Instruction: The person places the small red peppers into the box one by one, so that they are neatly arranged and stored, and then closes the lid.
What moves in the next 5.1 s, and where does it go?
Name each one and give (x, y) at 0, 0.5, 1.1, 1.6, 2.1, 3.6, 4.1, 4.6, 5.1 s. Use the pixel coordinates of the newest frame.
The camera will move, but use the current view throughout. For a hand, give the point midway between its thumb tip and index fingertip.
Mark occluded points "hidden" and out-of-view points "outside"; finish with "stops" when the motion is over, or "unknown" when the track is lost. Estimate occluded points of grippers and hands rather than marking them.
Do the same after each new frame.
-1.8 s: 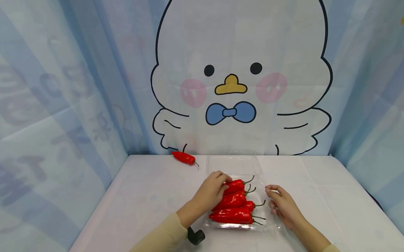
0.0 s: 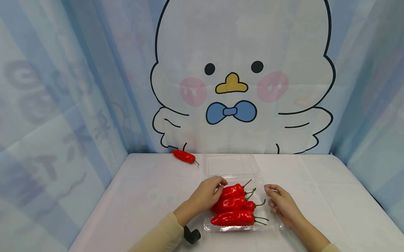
left hand: (227, 186) (226, 186) (222, 182) (216, 178) (211, 176) (202, 168) (195, 162) (190, 159) (186, 162)

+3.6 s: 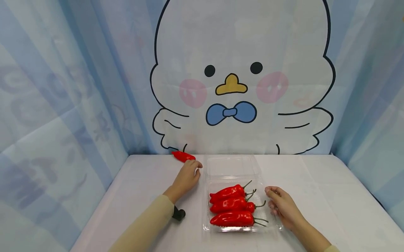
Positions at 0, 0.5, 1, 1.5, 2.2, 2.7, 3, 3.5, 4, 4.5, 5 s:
small red pepper: (184, 157) (184, 157) (183, 158) (181, 164) (183, 172) (187, 179) (190, 180) (185, 177) (184, 175) (201, 183) (226, 194)
left hand: (202, 169) (195, 163) (190, 160) (187, 163) (187, 173) (191, 180) (194, 181) (187, 177) (185, 176) (203, 184) (225, 193)

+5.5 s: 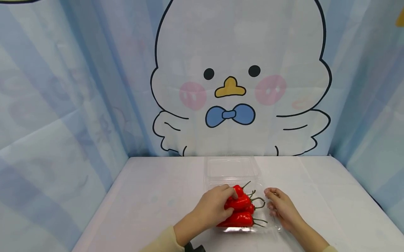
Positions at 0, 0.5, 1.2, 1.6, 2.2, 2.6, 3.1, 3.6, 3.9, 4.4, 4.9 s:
left hand: (236, 204) (238, 208) (239, 204) (236, 203) (235, 192) (229, 185) (207, 174) stops
right hand: (265, 191) (265, 191) (265, 191) (265, 190) (265, 190) (265, 190) (265, 183) (262, 176) (261, 175) (262, 176) (263, 179)

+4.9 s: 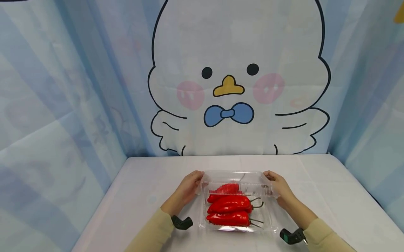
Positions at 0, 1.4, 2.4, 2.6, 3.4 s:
small red pepper: (232, 204) (231, 214) (229, 199) stops
clear plastic box with hinged lid: (235, 201) (237, 213) (233, 199) (233, 198) (231, 196)
left hand: (205, 173) (201, 224) (203, 216) stops
right hand: (262, 178) (280, 237) (267, 215) (267, 214) (265, 210)

